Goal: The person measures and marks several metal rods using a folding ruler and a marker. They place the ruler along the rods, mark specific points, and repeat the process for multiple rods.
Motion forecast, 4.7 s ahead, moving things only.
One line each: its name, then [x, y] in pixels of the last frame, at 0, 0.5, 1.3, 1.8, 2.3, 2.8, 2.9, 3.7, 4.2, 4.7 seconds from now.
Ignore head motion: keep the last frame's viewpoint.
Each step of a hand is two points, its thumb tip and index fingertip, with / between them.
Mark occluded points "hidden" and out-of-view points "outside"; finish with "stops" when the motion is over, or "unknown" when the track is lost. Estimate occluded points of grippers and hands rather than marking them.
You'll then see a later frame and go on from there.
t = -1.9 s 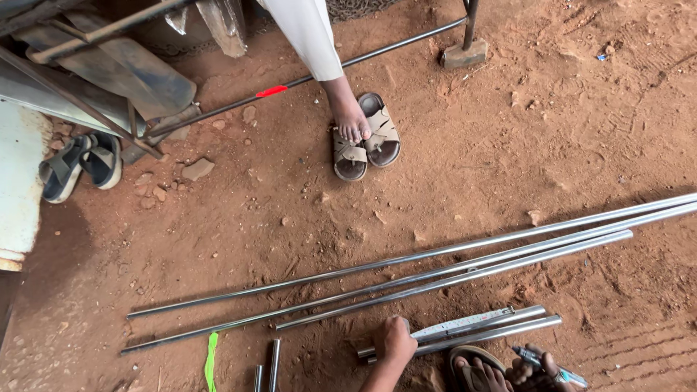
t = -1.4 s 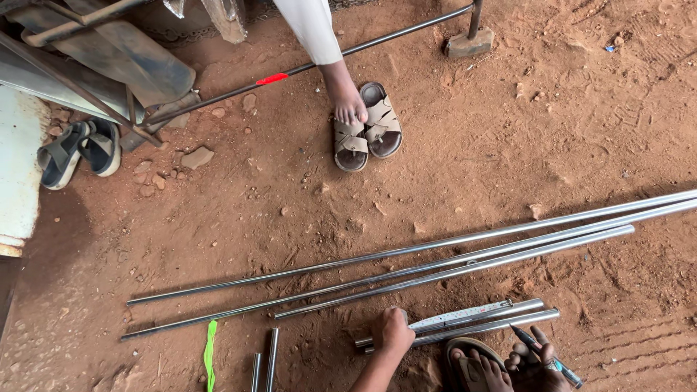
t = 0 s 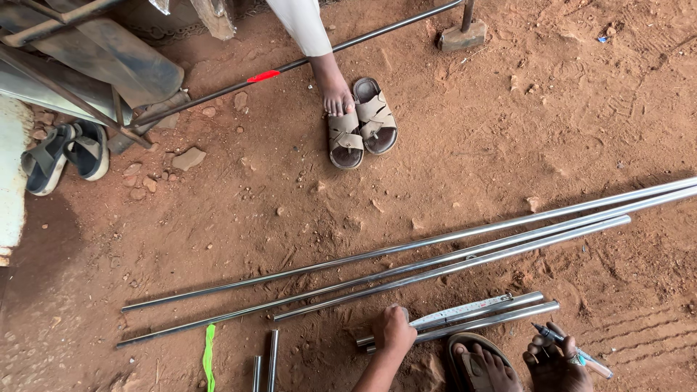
black-tipped marker pen: [573, 351] [573, 352] [571, 352] [573, 354] [573, 354] [575, 353] [575, 354] [585, 353] [571, 321] [529, 292]
left hand: [397, 324]/[404, 326] [397, 323]/[403, 324] [397, 321]/[403, 318] [397, 322]/[403, 320] [397, 323]/[403, 321] [398, 320]/[403, 318] [396, 321]/[402, 319] [393, 319]/[402, 320] [400, 316]/[401, 306] [399, 333]/[400, 323]
right hand: [575, 337]/[549, 327] [577, 335]/[548, 323] [575, 333]/[551, 319] [564, 340]/[563, 320] [569, 338]/[562, 324] [567, 336]/[559, 321] [568, 336]/[559, 321] [566, 329]/[563, 325] [544, 309]/[558, 296] [511, 294]/[513, 284]

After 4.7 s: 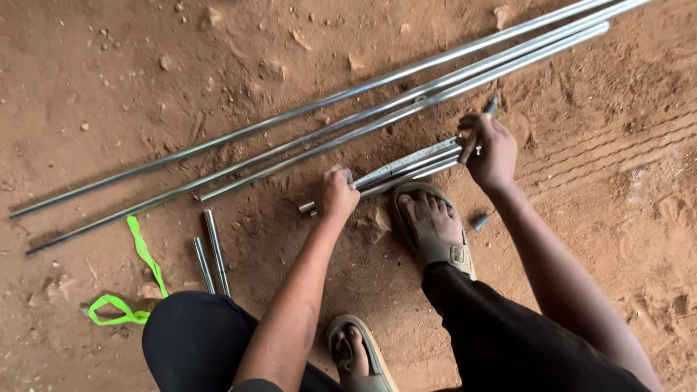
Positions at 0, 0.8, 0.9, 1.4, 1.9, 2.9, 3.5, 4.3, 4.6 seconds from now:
black-tipped marker pen: [479, 128] [451, 131] [442, 133] [424, 139] [428, 138] [506, 156] [461, 165] stops
left hand: [349, 185]/[350, 176] [355, 183]/[353, 184] stops
right hand: [461, 134]/[464, 123] [447, 136]/[438, 130] [443, 137]/[431, 130] [427, 144]/[412, 136] [429, 143]/[415, 135] [495, 149]/[478, 140] [446, 170]/[444, 154] stops

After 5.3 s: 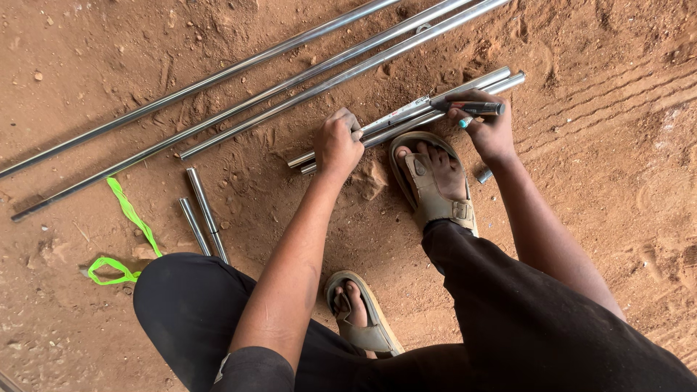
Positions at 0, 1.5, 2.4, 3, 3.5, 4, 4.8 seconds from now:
blue and white tape measure: [387, 120] [367, 126] [371, 126] [374, 123] stops
black-tipped marker pen: [467, 107] [431, 85] [441, 83] [444, 85] [420, 148] [398, 146] [386, 146]
left hand: [350, 129]/[354, 138] [335, 137]/[330, 141] [332, 135]/[334, 141] [329, 136]/[335, 135] [331, 132]/[335, 135] stops
right hand: [451, 114]/[447, 101] [422, 80]/[410, 79] [431, 85]/[417, 77] [432, 87]/[416, 73] [409, 156]/[401, 134] [385, 157]/[378, 133] [383, 161]/[366, 125]

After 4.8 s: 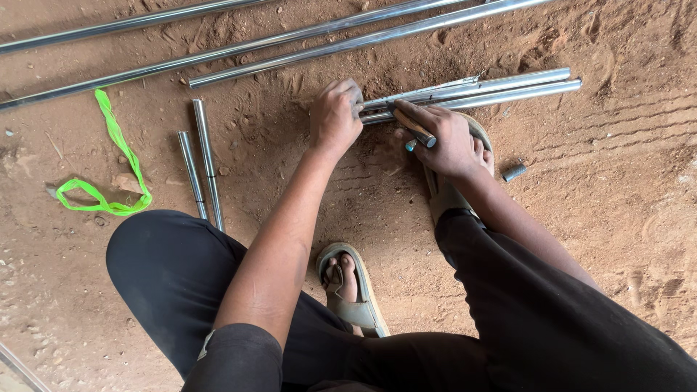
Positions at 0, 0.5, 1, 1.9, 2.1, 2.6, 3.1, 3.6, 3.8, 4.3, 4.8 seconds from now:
blue and white tape measure: [403, 96] [403, 96] [404, 95] [409, 109] [443, 114] [452, 105] [456, 122] [457, 112] [457, 111] [455, 104] [470, 103]
black-tipped marker pen: [413, 125] [412, 125] [412, 128] [478, 79] [538, 98] [583, 73] [587, 123] [579, 98] [576, 96] [569, 79] [628, 81]
left hand: [356, 96]/[359, 102] [357, 95]/[360, 102] [357, 95]/[361, 102] [377, 112]/[375, 115] [403, 118]/[405, 115] [383, 122]/[388, 112] [387, 120]/[391, 103] [381, 121]/[395, 99] [387, 115]/[388, 108] [388, 112]/[393, 102] [389, 110]/[387, 112]
right hand: [406, 141]/[398, 98] [401, 138]/[397, 98] [407, 144]/[399, 105] [472, 97]/[465, 74] [541, 94]/[528, 78] [576, 86]/[567, 64] [569, 140]/[575, 115] [572, 115]/[567, 86] [570, 109]/[563, 82] [562, 87]/[556, 64] [604, 66]/[616, 50]

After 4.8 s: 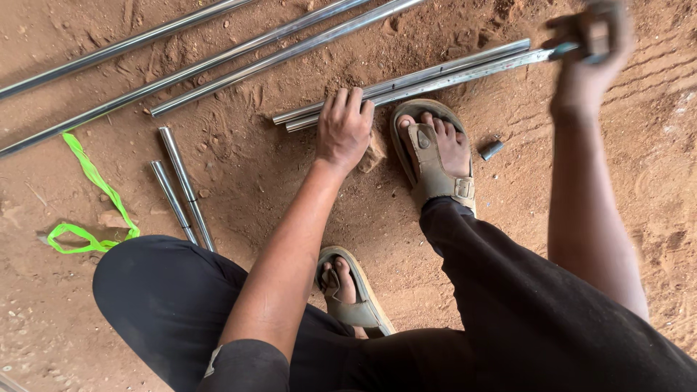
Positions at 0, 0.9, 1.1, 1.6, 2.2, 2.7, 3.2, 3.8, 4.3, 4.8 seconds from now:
black-tipped marker pen: [597, 35] [599, 68] [579, 72] [449, 122] [435, 124] [433, 124] [433, 122] stops
left hand: [362, 102]/[361, 105] [351, 109]/[359, 108] [355, 110]/[358, 108] [352, 111]/[357, 110] [357, 99]/[360, 93] [355, 99]/[359, 96] [354, 98]/[359, 94] [355, 96]/[358, 94] [353, 97]/[358, 88] [352, 98]/[357, 88]
right hand: [570, 22]/[579, 4] [574, 73]/[592, 47] [565, 66]/[570, 43] [434, 128]/[436, 99] [419, 130]/[425, 100] [417, 130]/[422, 99] [415, 128]/[422, 99] stops

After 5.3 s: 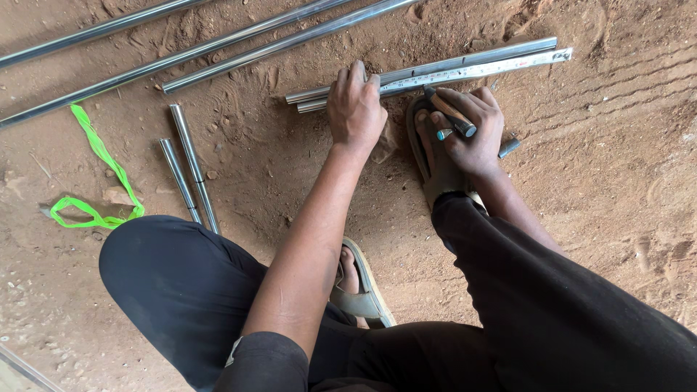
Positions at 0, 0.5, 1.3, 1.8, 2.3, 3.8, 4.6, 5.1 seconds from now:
blue and white tape measure: [455, 74] [451, 71] [275, 123] [283, 133] [304, 150] [306, 102] [405, 88] [411, 98]
black-tipped marker pen: [450, 111] [493, 59] [558, 37] [547, 23] [601, 44] outside [477, 42] [482, 49]
short steel rod: [433, 81] [433, 81] [433, 81] [433, 81] [433, 81] [421, 39] stops
left hand: [366, 87]/[372, 77] [364, 93]/[371, 93] [263, 98]/[278, 106] [263, 119]/[283, 119] [288, 130]/[301, 120] [294, 75]/[300, 76] [399, 77]/[414, 56] [365, 87]/[377, 80]
right hand: [435, 116]/[441, 91] [479, 66]/[476, 52] [518, 54]/[545, 26] [532, 51]/[527, 12] [568, 80]/[593, 21] [547, 17]/outside [429, 83]/[455, 59] [454, 105]/[462, 77]

